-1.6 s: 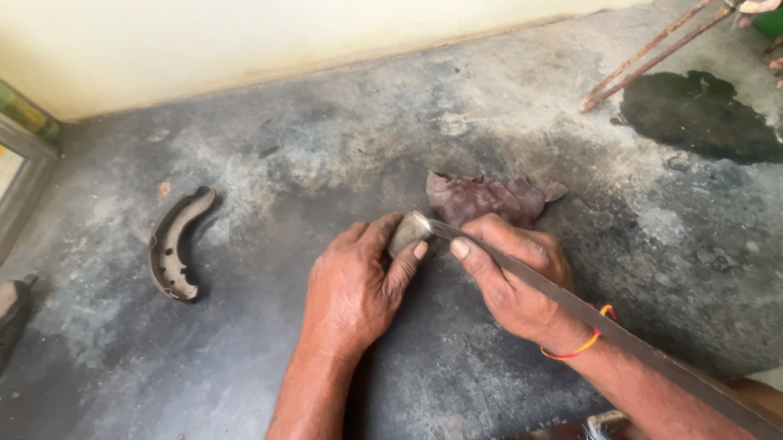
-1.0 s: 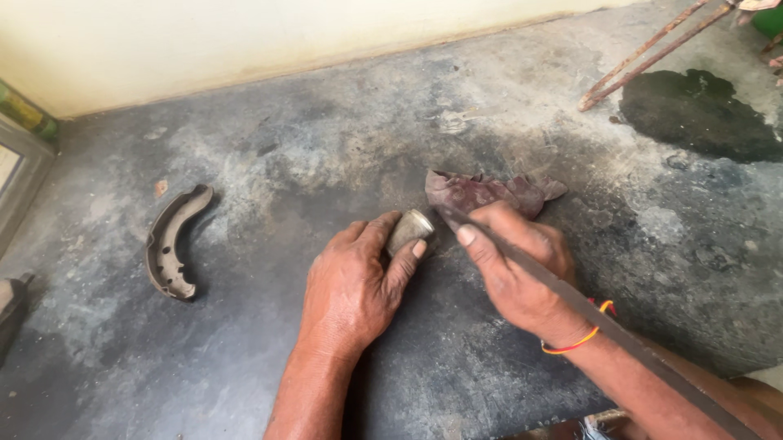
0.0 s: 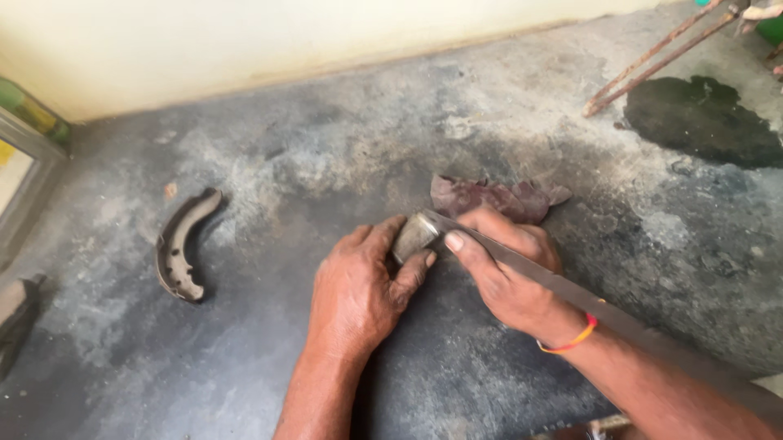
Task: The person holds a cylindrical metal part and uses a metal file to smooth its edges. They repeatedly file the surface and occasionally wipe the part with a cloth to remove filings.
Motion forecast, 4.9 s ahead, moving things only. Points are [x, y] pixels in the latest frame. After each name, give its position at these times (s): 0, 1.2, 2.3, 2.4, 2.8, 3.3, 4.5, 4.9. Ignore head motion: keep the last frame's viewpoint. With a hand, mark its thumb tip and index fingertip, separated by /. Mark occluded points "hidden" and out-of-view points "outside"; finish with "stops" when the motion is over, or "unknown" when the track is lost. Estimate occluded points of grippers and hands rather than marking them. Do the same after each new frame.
cylindrical steel part: [415, 237] [419, 238] [422, 248] [423, 249] [428, 254] stops
long flat metal file blade: [599, 310] [614, 272] [609, 310] [614, 310] [617, 314] [615, 312] [620, 317] [623, 307]
left hand: [428, 259]/[401, 216] [434, 258]/[406, 216] [440, 274]/[413, 223] [441, 275]/[412, 224] [446, 281]/[413, 220] [447, 286]/[414, 222] stops
right hand: [455, 239]/[461, 242] [461, 225]/[458, 241] [471, 244]/[478, 261] [473, 241]/[478, 259] [477, 247]/[482, 262] [480, 246]/[482, 261] [476, 255]/[480, 260] [471, 253]/[476, 256]

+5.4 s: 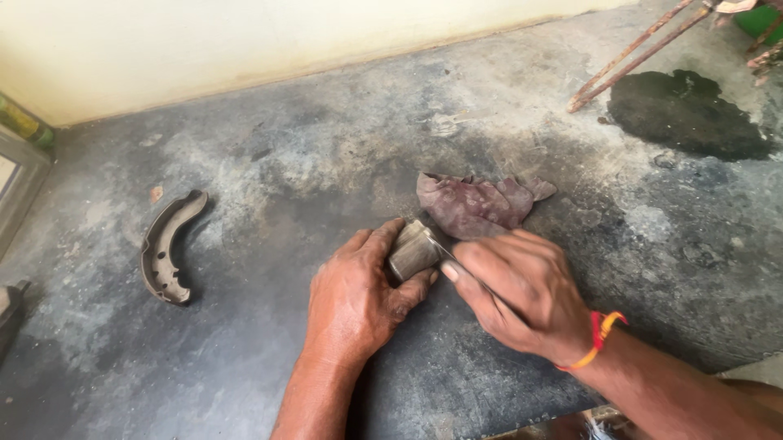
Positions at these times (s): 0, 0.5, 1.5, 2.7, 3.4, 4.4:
long flat metal file blade: [514, 313] [511, 337] [599, 321] [607, 315] [611, 279] [626, 293]
right hand: [454, 269]/[462, 265] [454, 276]/[458, 257] [456, 239]/[466, 248] [460, 240]/[466, 251] [464, 240]/[469, 252] [490, 225]/[488, 233]

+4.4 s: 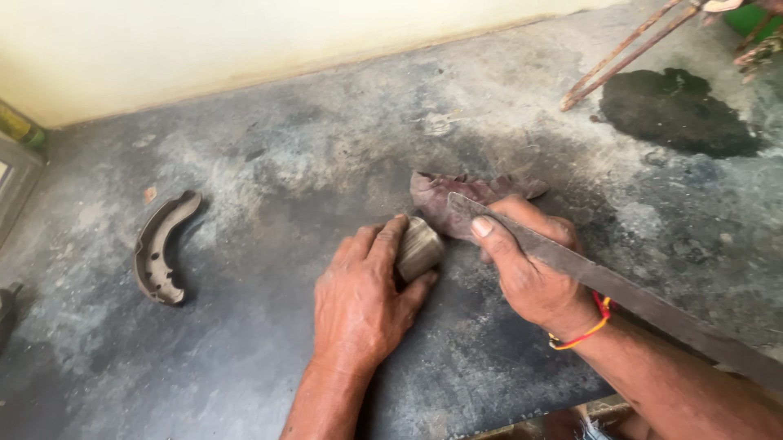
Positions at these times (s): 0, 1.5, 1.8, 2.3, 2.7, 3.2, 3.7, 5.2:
cylindrical steel part: [417, 249] [397, 252] [392, 263] [396, 266] [398, 252] [403, 256] [389, 251] [398, 261]
long flat metal file blade: [618, 288] [582, 289] [579, 289] [577, 288] [590, 287] [596, 282] [610, 279] [587, 287]
left hand: [429, 282]/[399, 214] [382, 242]/[402, 209] [357, 234]/[406, 211] [378, 245]/[397, 211] [435, 276]/[400, 226] [434, 282]/[396, 231] [422, 275]/[383, 234] [419, 291]/[392, 239]
right hand: [484, 222]/[483, 231] [457, 233]/[458, 238] [456, 236]/[456, 243] [453, 236]/[455, 243] [461, 228]/[460, 236] [459, 225]/[462, 233] [472, 214]/[471, 218] [451, 242]/[460, 257]

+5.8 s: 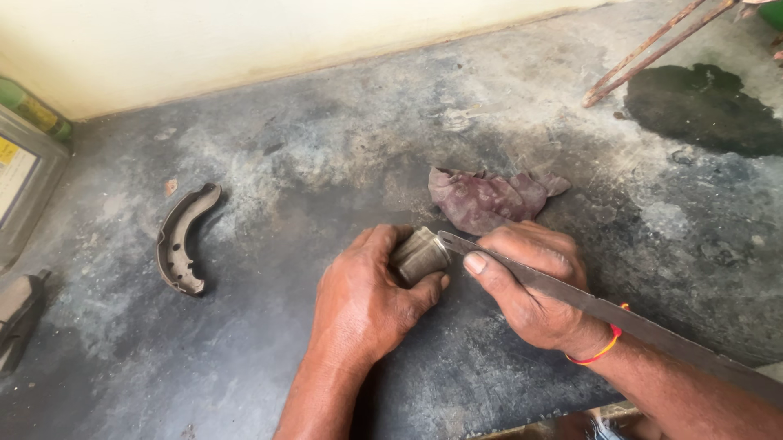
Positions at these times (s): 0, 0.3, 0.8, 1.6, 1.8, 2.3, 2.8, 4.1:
long flat metal file blade: [611, 314] [604, 313] [515, 327] [535, 320] [605, 310] [604, 280] [599, 284] [589, 325]
right hand: [475, 257]/[483, 264] [467, 249]/[476, 259] [454, 269]/[464, 263] [464, 262]/[472, 258] [472, 253]/[477, 259] [468, 240]/[463, 256] [461, 239]/[458, 256] [471, 231]/[475, 243]

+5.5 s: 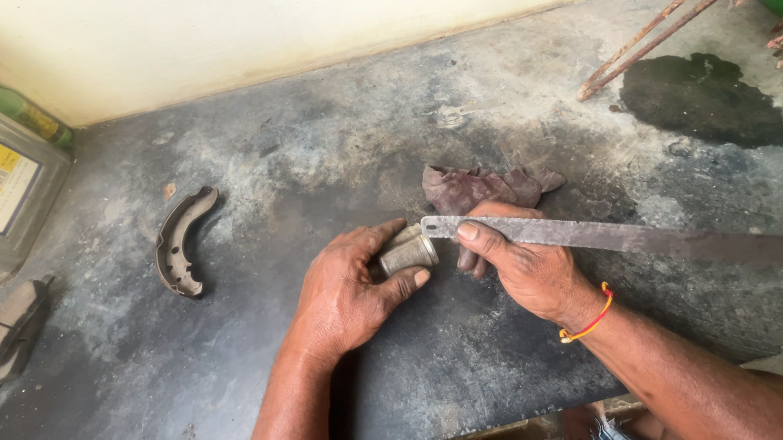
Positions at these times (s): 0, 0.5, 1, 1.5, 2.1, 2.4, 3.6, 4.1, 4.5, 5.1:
long flat metal file blade: [603, 237] [614, 223] [636, 225] [489, 369] [590, 311] [602, 301] [604, 298] [608, 308] stops
left hand: [431, 280]/[400, 224] [431, 277]/[402, 224] [430, 277]/[400, 222] [429, 274]/[398, 222] [429, 277]/[399, 223] [431, 278]/[399, 222] [428, 276]/[398, 219] [425, 284]/[394, 218] [430, 281]/[401, 236] [430, 277]/[407, 240]
right hand: [466, 228]/[459, 249] [490, 211]/[474, 225] [520, 203]/[503, 224] [420, 325]/[413, 296] [464, 251]/[469, 249] [453, 243]/[457, 245] [455, 250]/[462, 259] [453, 253]/[460, 258] [454, 255]/[462, 262] [457, 258]/[463, 264]

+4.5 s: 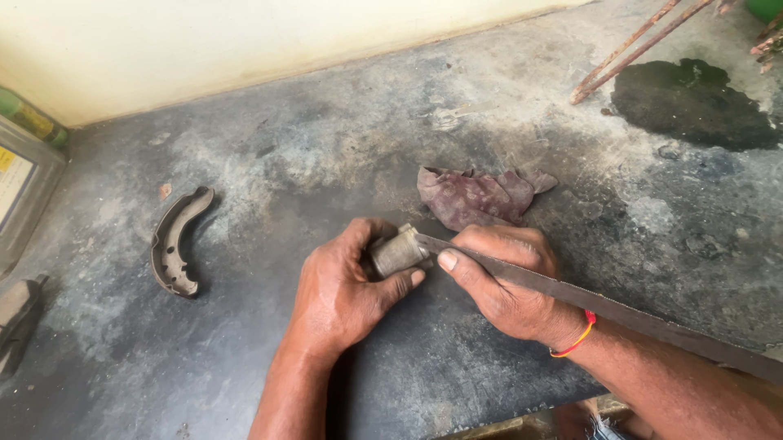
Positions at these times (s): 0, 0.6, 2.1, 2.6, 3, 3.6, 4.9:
cylindrical steel part: [398, 252] [398, 254] [398, 252] [397, 253] [401, 255] [405, 255] [370, 258]
long flat metal file blade: [599, 304] [599, 308] [492, 342] [497, 342] [587, 344] [605, 341] [560, 236]
left hand: [423, 280]/[395, 236] [423, 277]/[400, 241] [429, 279]/[402, 243] [425, 278]/[400, 241] [412, 251]/[397, 227] [396, 231]/[391, 223] [393, 295]/[368, 235]
right hand: [446, 255]/[454, 262] [449, 258]/[455, 264] [435, 279]/[451, 273] [440, 282]/[460, 288] [462, 273]/[478, 282] [460, 272]/[474, 274] [433, 220]/[437, 232]

